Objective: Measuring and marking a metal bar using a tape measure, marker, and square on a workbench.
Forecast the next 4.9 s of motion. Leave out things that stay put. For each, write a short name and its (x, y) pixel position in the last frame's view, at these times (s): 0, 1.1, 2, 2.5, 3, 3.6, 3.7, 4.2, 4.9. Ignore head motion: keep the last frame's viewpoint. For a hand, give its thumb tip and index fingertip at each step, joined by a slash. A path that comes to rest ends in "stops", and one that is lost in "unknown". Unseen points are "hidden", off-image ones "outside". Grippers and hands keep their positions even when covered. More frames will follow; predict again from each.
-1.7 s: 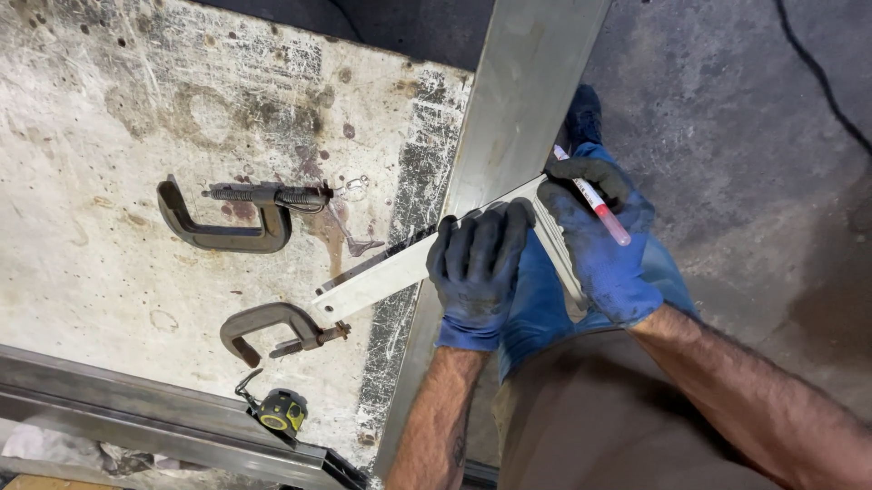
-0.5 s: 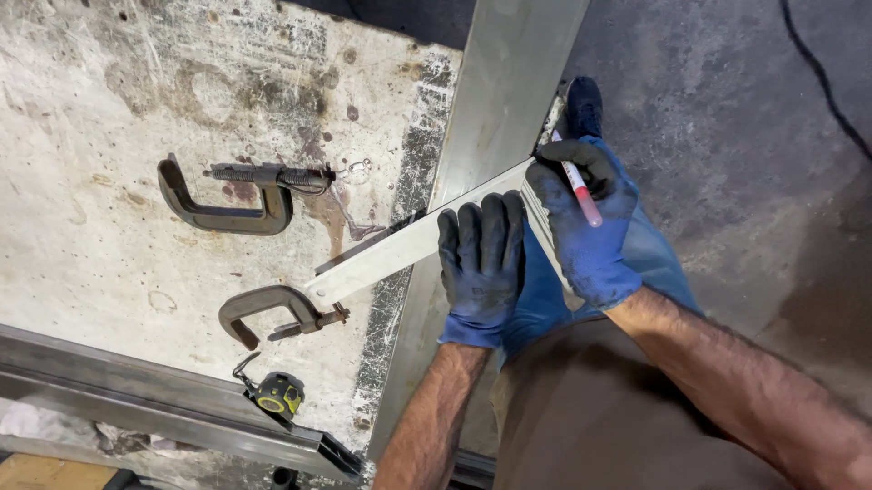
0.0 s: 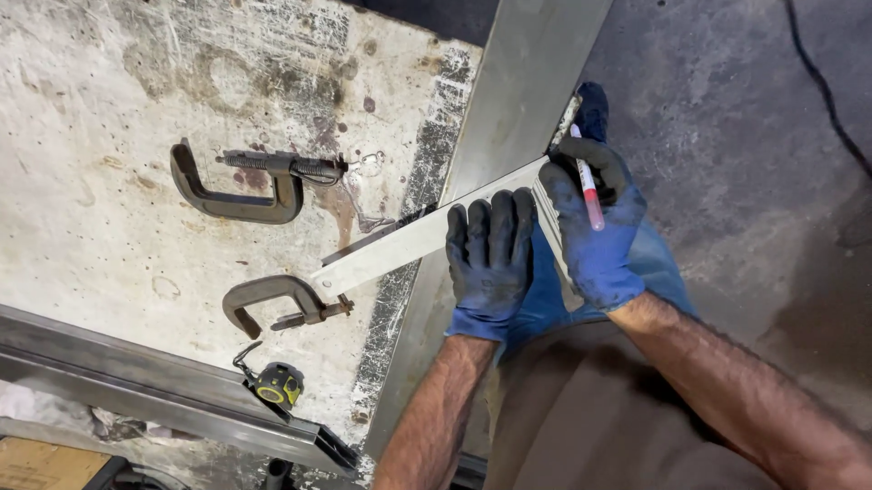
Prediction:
red and white marker: (587, 178) (604, 198) (602, 202) (602, 202) (601, 200) (602, 199) (602, 197) (631, 189) (579, 186)
right hand: (530, 171)/(562, 143) (565, 192)/(579, 166) (564, 192)/(577, 165) (561, 189)/(575, 164) (563, 194)/(577, 167) (561, 190)/(576, 164) (560, 192)/(576, 165) (593, 181)/(607, 149) (542, 179)/(533, 156)

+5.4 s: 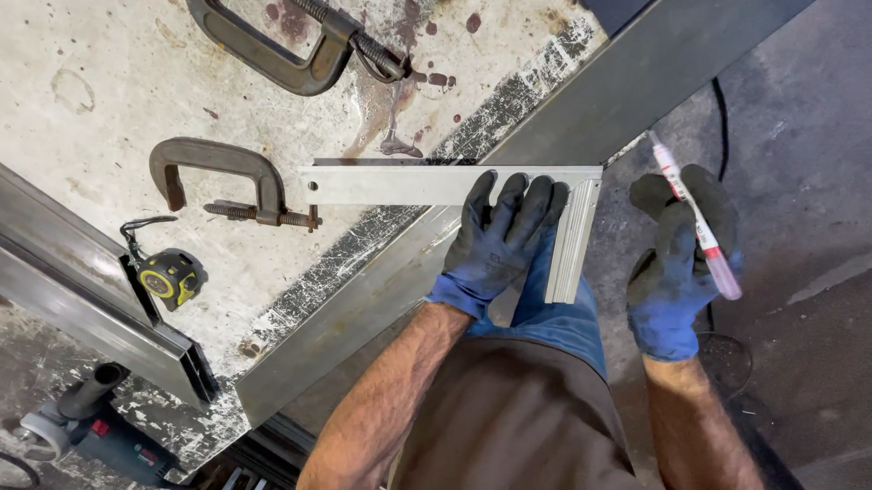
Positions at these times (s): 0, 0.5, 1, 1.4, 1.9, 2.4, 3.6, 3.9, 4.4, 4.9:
red and white marker: (695, 218) (625, 224) (619, 226) (620, 225) (622, 221) (619, 226) (617, 220) (619, 218) (618, 218) (624, 216)
left hand: (530, 216)/(561, 187) (551, 212)/(561, 176) (547, 214)/(563, 179) (543, 218)/(565, 187) (540, 217)/(562, 190) (538, 212)/(556, 186) (531, 216)/(558, 185) (533, 215)/(561, 187) (540, 210)/(568, 187) (542, 214)/(567, 189)
right hand: (679, 211)/(684, 177) (589, 215)/(612, 188) (575, 202)/(613, 184) (576, 204)/(613, 190) (579, 200)/(611, 188) (577, 200)/(610, 187) (577, 200)/(607, 185) (579, 198)/(610, 182) (581, 200)/(602, 188) (590, 194)/(615, 186)

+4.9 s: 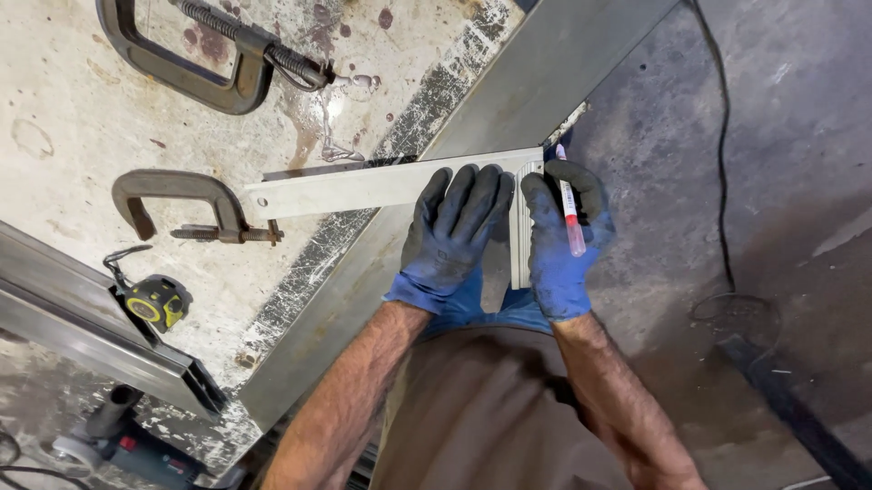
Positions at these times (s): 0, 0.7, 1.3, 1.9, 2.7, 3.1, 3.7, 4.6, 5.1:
silver try square: (409, 182) (418, 197) (421, 181) (422, 182) (424, 180) (424, 179) (426, 182) (429, 184) (406, 191)
red and white marker: (568, 201) (550, 219) (546, 209) (541, 215) (543, 216) (541, 216) (543, 216) (555, 208) (513, 210)
left hand: (489, 209)/(509, 181) (502, 226)/(517, 189) (477, 225)/(505, 201) (477, 226)/(493, 202) (477, 227)/(492, 202) (475, 227)/(491, 204) (481, 233)/(499, 211) (484, 231)/(501, 208) (460, 232)/(473, 229)
right hand: (533, 183)/(554, 172) (506, 194)/(545, 166) (512, 186)/(548, 173) (515, 194)/(547, 176) (517, 188)/(547, 177) (517, 186)/(544, 177) (519, 186)/(546, 177) (532, 190)/(564, 174) (476, 194)/(480, 216)

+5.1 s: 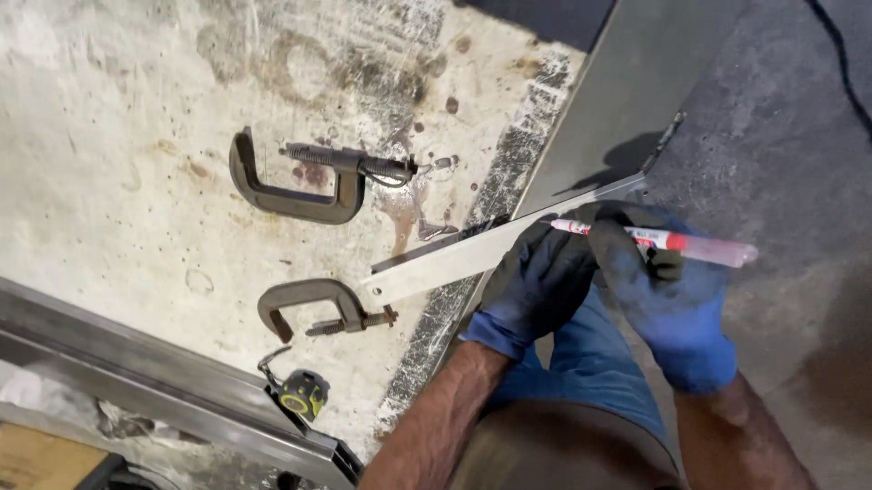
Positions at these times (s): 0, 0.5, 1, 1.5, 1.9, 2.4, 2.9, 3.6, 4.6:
silver try square: (511, 241) (516, 241) (514, 241) (506, 242) (508, 241) (508, 242) (505, 241) (519, 233) (520, 168)
red and white marker: (651, 240) (588, 202) (583, 195) (723, 154) (764, 167) (583, 192) (691, 169) (685, 250) (649, 265)
left hand: (579, 269)/(593, 263) (583, 279)/(586, 255) (584, 266)/(599, 238) (579, 262)/(612, 229) (580, 261)/(609, 229) (582, 271)/(576, 252) (581, 264)/(612, 229) (611, 264)/(629, 231) (627, 262)/(636, 209)
right hand: (604, 233)/(612, 254) (548, 192)/(574, 207) (531, 202)/(570, 228) (664, 152)/(670, 186) (684, 167)/(689, 163) (543, 200)/(575, 225) (633, 175)/(647, 193) (631, 239)/(663, 215) (611, 245)/(646, 237)

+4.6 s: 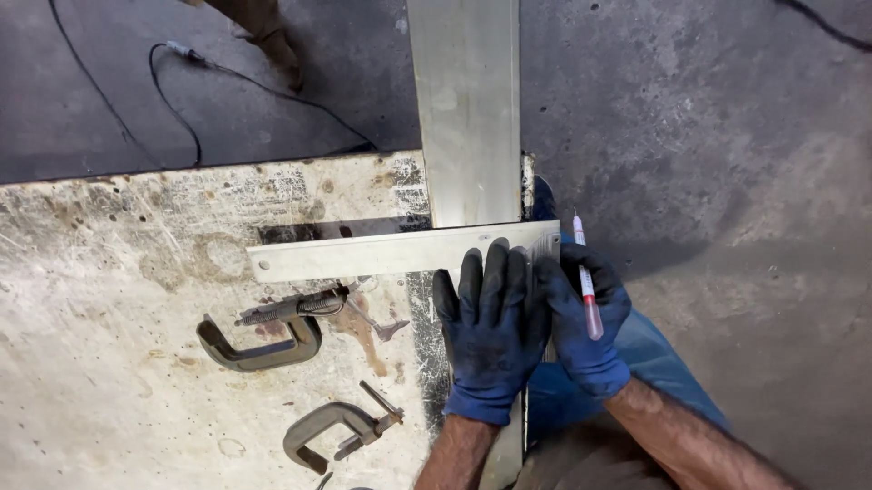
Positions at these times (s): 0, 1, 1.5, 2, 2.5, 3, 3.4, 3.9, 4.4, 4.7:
red and white marker: (586, 276) (585, 274) (585, 274) (584, 273) (516, 210) (502, 225) (601, 218) (626, 212) (624, 198) (614, 199)
left hand: (544, 298)/(523, 252) (539, 293)/(524, 248) (536, 286)/(516, 243) (534, 281)/(513, 237) (530, 283)/(510, 257) (528, 285)/(511, 260) (529, 279)/(508, 239) (534, 276)/(511, 237) stops
right hand: (543, 273)/(572, 250) (540, 264)/(570, 241) (539, 262)/(568, 244) (546, 259)/(572, 235) (463, 225)/(472, 190) (478, 226)/(479, 200) (551, 221)/(555, 206) (584, 208)/(585, 225) (579, 199)/(593, 201) (563, 193)/(582, 216)

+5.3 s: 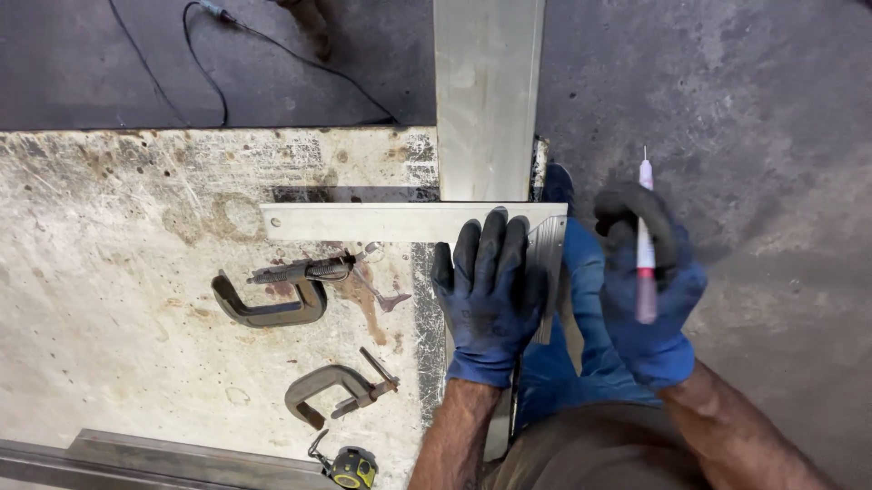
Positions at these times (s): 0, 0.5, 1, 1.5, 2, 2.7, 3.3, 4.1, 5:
silver try square: (432, 222) (430, 227) (444, 284) (446, 291) (449, 288) stops
red and white marker: (646, 241) (593, 250) (589, 257) (576, 245) (578, 248) (579, 245) stops
left hand: (540, 264)/(521, 222) (525, 261)/(507, 222) (484, 285)/(446, 248) (483, 271)/(431, 226) (496, 266)/(441, 227) (495, 260)/(444, 230) (495, 258)/(445, 232) (494, 260)/(446, 236) (494, 260)/(442, 227)
right hand: (612, 228)/(625, 192) (544, 244)/(572, 216) (544, 253)/(564, 225) (533, 244)/(549, 214) (535, 248)/(554, 219) (538, 254)/(550, 214) (518, 239)/(556, 209) (528, 232)/(549, 211) (528, 239)/(552, 209)

